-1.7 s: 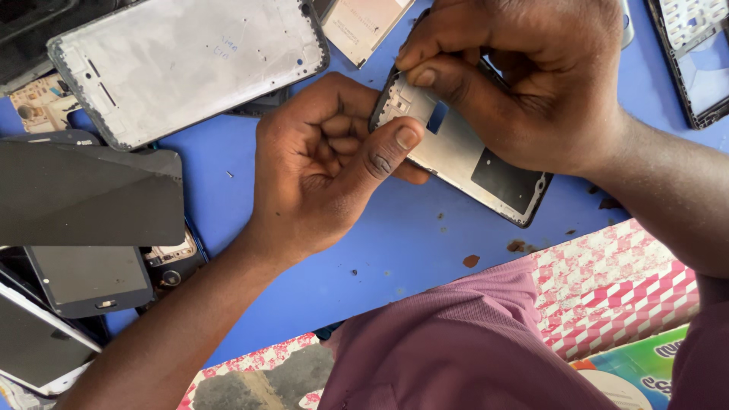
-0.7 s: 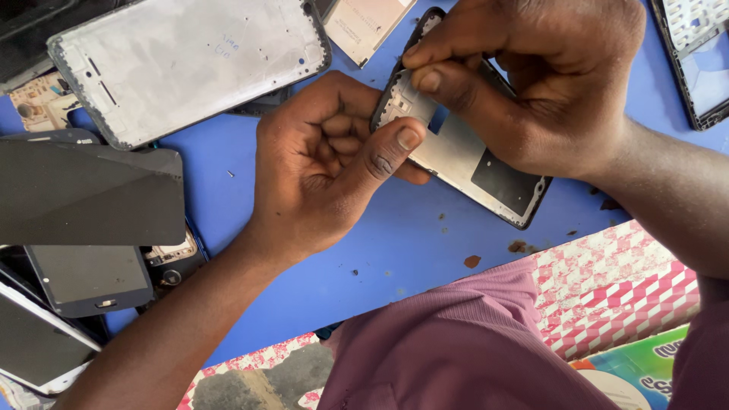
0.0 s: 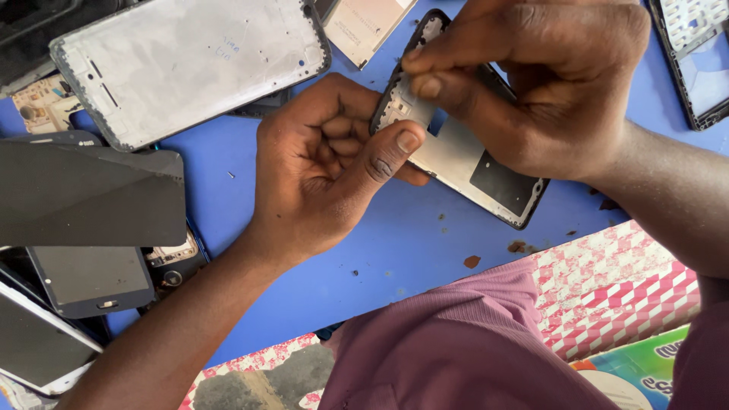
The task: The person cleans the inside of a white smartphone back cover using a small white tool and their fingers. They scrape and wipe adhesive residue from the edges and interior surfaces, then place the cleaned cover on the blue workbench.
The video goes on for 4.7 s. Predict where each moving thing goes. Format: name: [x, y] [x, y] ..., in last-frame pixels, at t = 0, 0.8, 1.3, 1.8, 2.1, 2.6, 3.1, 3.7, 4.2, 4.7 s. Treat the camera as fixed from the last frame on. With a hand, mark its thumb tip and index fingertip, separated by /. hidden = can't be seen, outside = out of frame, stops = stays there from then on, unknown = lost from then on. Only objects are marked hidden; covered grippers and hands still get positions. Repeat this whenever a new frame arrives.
white phone frame with black rim: [467, 130] [460, 84] [459, 85] [464, 86] [462, 85] [463, 86] [470, 102] [450, 146] [444, 165] [424, 171]
small thin scraping blade: [410, 73] [400, 75] [398, 77] [402, 83] [400, 78] [400, 80] hidden hidden [443, 51] [452, 50]
left hand: [410, 135]/[396, 136] [410, 132]/[383, 131] [413, 142]/[386, 131] [416, 148]/[389, 135] [414, 144]/[391, 132] [415, 150]/[390, 138] [410, 133]/[399, 128] [380, 102]/[361, 73] [362, 104]/[354, 105] [328, 87]/[350, 69]
right hand: [428, 77]/[427, 64] [443, 86]/[431, 71] [430, 75]/[426, 69] [436, 74]/[432, 79] [431, 80]/[434, 71] [430, 77]/[429, 74] [449, 24]/[452, 30] [445, 48]/[442, 24] [428, 68]/[427, 56] [443, 79]/[446, 62]

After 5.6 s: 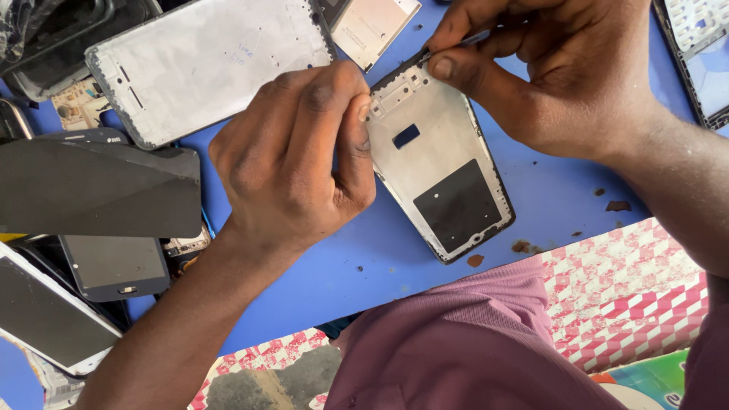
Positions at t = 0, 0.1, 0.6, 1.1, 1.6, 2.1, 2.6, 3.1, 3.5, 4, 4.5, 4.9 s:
white phone frame with black rim: [435, 159] [436, 158] [443, 151] [448, 145] [445, 136] [483, 172] [506, 178] [510, 170] [482, 180] [493, 175] [500, 143] [477, 129]
small thin scraping blade: [472, 40] [474, 36] [484, 25] [491, 15] [491, 38] [491, 59] [494, 77] hidden hidden hidden hidden hidden
left hand: [347, 90]/[354, 79] [347, 90]/[351, 82] [345, 109]/[344, 99] [359, 141]/[353, 129] [314, 121]/[314, 136] [359, 120]/[327, 151] [388, 192]/[401, 154] [429, 214]/[401, 171] [418, 250]/[389, 207] [431, 248]/[433, 148] [416, 232]/[373, 150] [413, 168]/[389, 145]
right hand: [457, 64]/[458, 51] [457, 62]/[458, 49] [471, 52]/[467, 34] [478, 41]/[477, 30] [479, 37]/[473, 25] [471, 87]/[468, 76] [471, 105]/[469, 101] [466, 92]/[464, 91] [484, 196]/[475, 192] [556, 205]/[575, 188] [616, 159]/[638, 130] [581, 142]/[603, 118]

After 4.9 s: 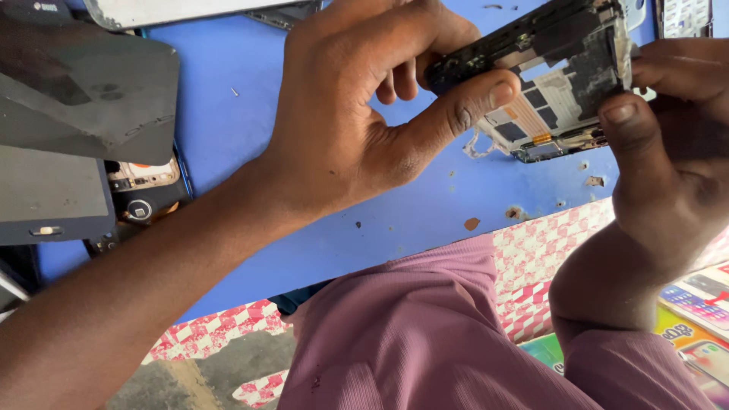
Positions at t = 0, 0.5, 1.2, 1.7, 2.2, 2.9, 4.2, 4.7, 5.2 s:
white phone frame with black rim: [541, 82] [547, 102] [551, 102] [513, 136] [501, 114] [520, 118] [474, 121] [471, 124] [456, 126]
small thin scraping blade: hidden hidden hidden hidden hidden hidden [424, 156] [387, 175] [561, 147]
left hand: [501, 103]/[474, 73] [451, 92]/[459, 70] [490, 146]/[480, 55] [418, 132]/[450, 92] [423, 210]/[440, 75] [421, 191]/[455, 76] [376, 202]/[412, 59] [357, 201]/[416, 65] [357, 225]/[394, 68]
right hand: [615, 117]/[633, 99] [613, 133]/[640, 104] [616, 147]/[642, 123] [529, 160]/[537, 162] [524, 161]/[521, 158] [463, 175]/[451, 152] [452, 151]/[442, 147] [408, 174]/[401, 171] [562, 148]/[574, 135]

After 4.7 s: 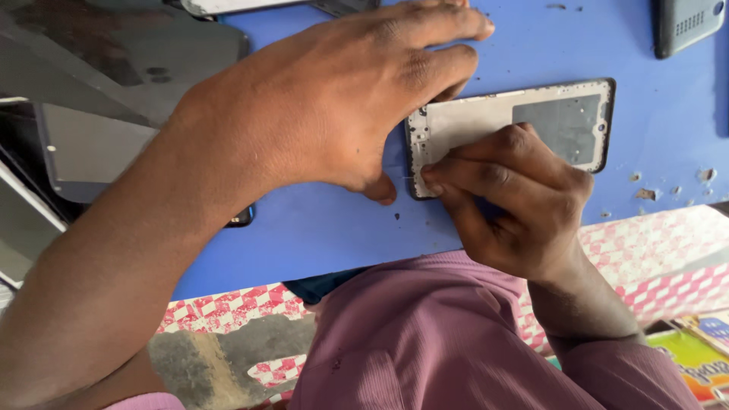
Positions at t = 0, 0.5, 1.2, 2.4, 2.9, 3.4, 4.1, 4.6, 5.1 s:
white phone frame with black rim: [509, 134] [495, 135] [508, 116] [518, 116] [521, 115] [523, 118] stops
small thin scraping blade: [421, 174] [596, 167] [479, 209] [434, 175] [437, 168] [439, 163] [437, 160] [439, 165] [438, 159]
left hand: [387, 198]/[463, 72] [385, 220]/[442, 73] [414, 205]/[423, 83] [420, 192]/[445, 84] [422, 192]/[449, 84] [424, 195]/[453, 86] [427, 195]/[450, 90] [431, 197]/[454, 88] [432, 193]/[457, 88]
right hand: [441, 176]/[435, 172] [598, 168]/[611, 156] [495, 204]/[491, 207] [456, 174]/[441, 166] [463, 174]/[449, 156] [463, 173]/[451, 161] [450, 167]/[453, 156] [454, 170]/[455, 163] [455, 165]/[458, 154]

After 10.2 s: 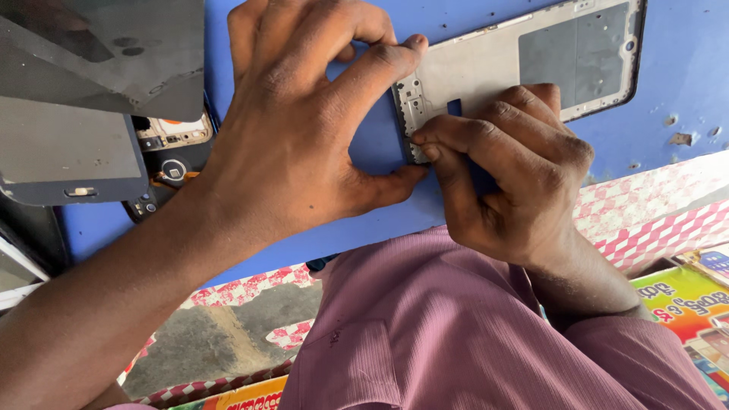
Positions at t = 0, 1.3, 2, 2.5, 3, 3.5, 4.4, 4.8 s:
white phone frame with black rim: [518, 72] [515, 67] [508, 65] [507, 64] [511, 64] [508, 64] [508, 63] [505, 58]
left hand: [407, 173]/[418, 59] [403, 167]/[410, 59] [403, 167]/[409, 53] [410, 169]/[405, 58] [406, 168]/[399, 56] [406, 167]/[397, 59] [404, 165]/[397, 59] [402, 167]/[397, 51]

